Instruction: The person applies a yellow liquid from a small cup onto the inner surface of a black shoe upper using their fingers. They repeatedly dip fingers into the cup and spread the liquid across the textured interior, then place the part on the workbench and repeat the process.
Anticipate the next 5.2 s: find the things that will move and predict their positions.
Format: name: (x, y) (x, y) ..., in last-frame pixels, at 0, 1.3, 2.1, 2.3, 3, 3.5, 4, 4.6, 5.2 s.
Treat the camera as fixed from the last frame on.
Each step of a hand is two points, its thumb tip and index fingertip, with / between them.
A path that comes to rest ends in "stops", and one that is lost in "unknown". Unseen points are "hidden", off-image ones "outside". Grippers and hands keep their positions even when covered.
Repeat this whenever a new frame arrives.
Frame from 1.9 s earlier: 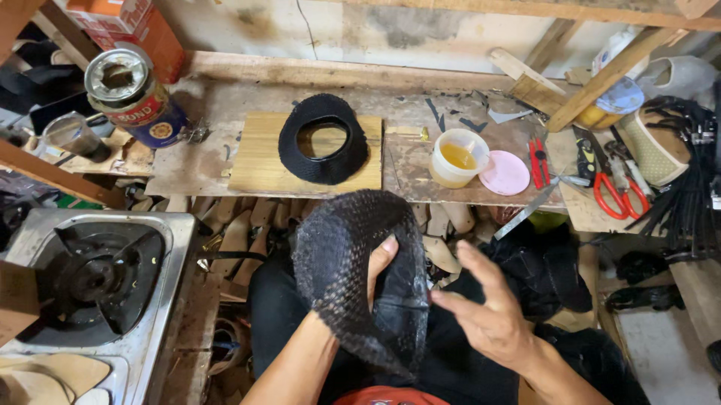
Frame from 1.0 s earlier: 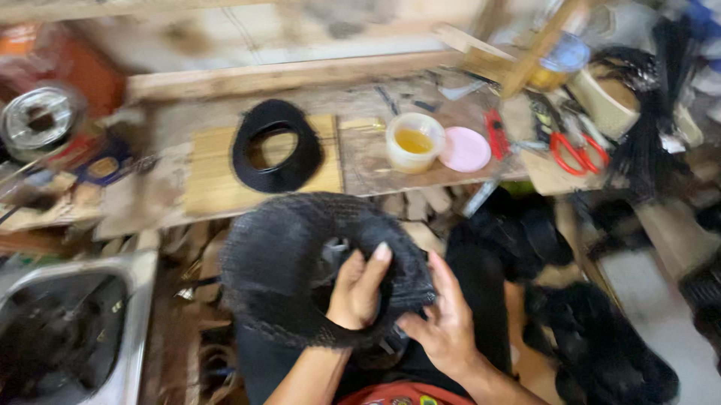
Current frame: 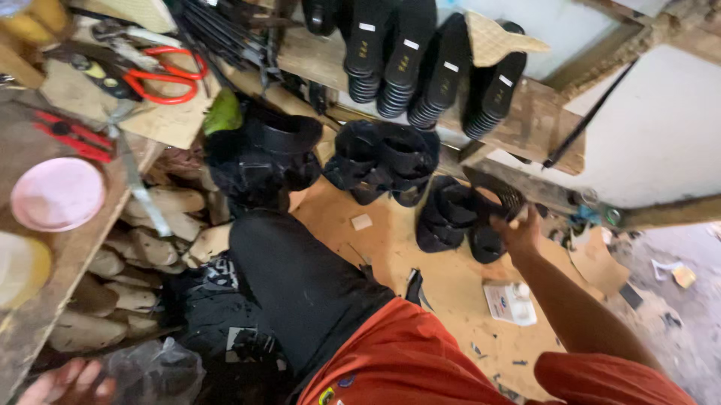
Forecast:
left hand: (34, 353)/(59, 329) outside unknown
right hand: (491, 215)/(527, 199) (176, 304)/(142, 278) outside outside outside outside outside (38, 376)/outside outside

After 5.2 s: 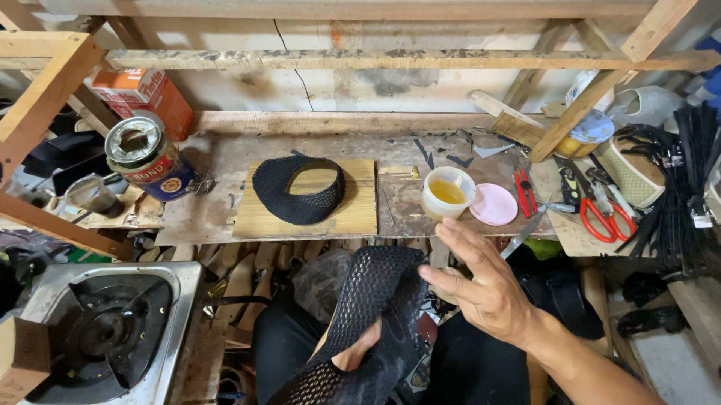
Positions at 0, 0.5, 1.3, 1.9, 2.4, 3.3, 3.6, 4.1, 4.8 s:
black mesh shoe upper: (372, 321) (351, 311) (362, 321) (367, 329) (368, 325) (378, 325) (394, 326) (375, 326) (373, 322)
left hand: (408, 282)/(418, 272) (353, 244)/(356, 232) (360, 262)/(370, 261) (372, 260)/(384, 255) (371, 249)/(374, 247) (367, 258)/(363, 255) (388, 271)/(396, 267) (363, 267)/(373, 269) (392, 264)/(400, 253)
right hand: (442, 281)/(424, 271) (459, 229)/(447, 212) (424, 290)/(411, 260) (430, 280)/(407, 273) (414, 281)/(410, 238) (427, 290)/(407, 271) (433, 274)/(418, 257) (434, 290)/(417, 284) (425, 260)/(421, 231)

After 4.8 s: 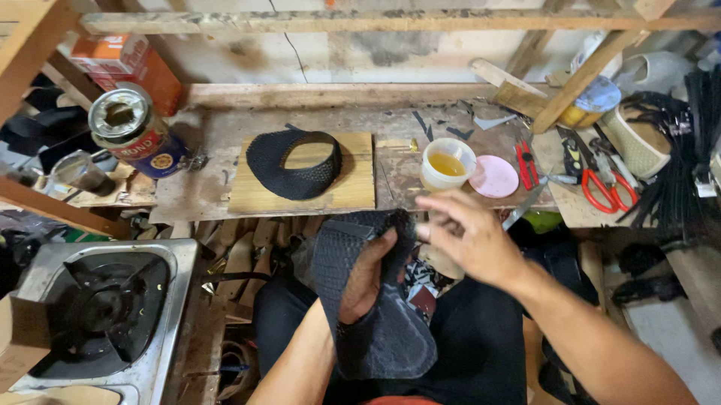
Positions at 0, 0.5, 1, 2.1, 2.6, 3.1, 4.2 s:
black mesh shoe upper: (372, 295) (376, 295) (378, 308) (384, 329) (361, 318) (357, 306) (369, 301)
left hand: (391, 237)/(399, 226) (394, 235)/(407, 222) (391, 250)/(405, 237) (381, 270)/(386, 289) (382, 273)/(385, 285) (379, 259)/(387, 265) (385, 256)/(401, 253)
right hand: (424, 232)/(420, 203) (443, 192)/(449, 173) (443, 265)/(415, 247) (420, 293)/(413, 241) (426, 194)/(438, 161) (448, 228)/(443, 221) (415, 293)/(407, 254)

